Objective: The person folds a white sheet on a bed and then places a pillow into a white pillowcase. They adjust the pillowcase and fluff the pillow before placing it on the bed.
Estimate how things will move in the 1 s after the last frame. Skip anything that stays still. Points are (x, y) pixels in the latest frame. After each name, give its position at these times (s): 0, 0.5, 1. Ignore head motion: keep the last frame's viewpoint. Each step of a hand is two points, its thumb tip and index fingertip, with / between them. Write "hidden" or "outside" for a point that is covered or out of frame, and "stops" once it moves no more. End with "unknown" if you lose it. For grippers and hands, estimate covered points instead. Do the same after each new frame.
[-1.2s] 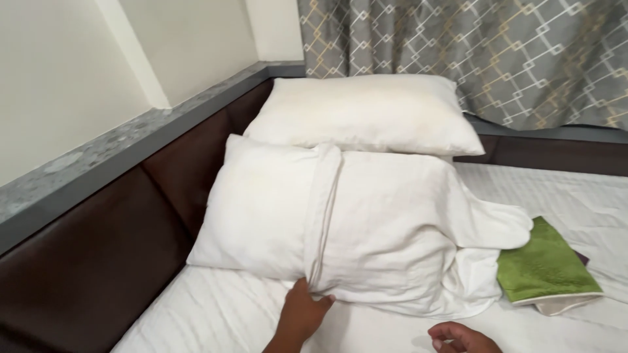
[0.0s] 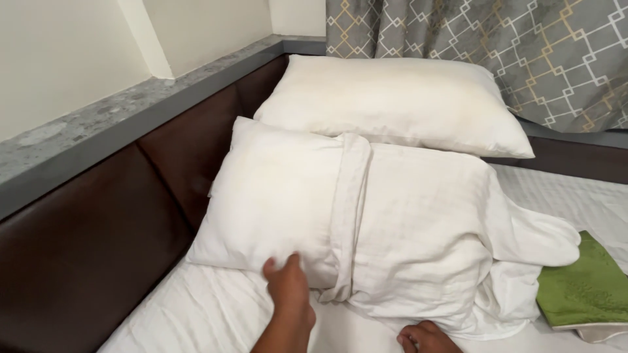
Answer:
white pillow: (280, 204) (294, 194) (287, 182)
white pillowcase: (432, 235) (432, 235) (469, 220)
left hand: (299, 254)/(276, 259) (293, 247)/(284, 273) (332, 214)/(327, 208)

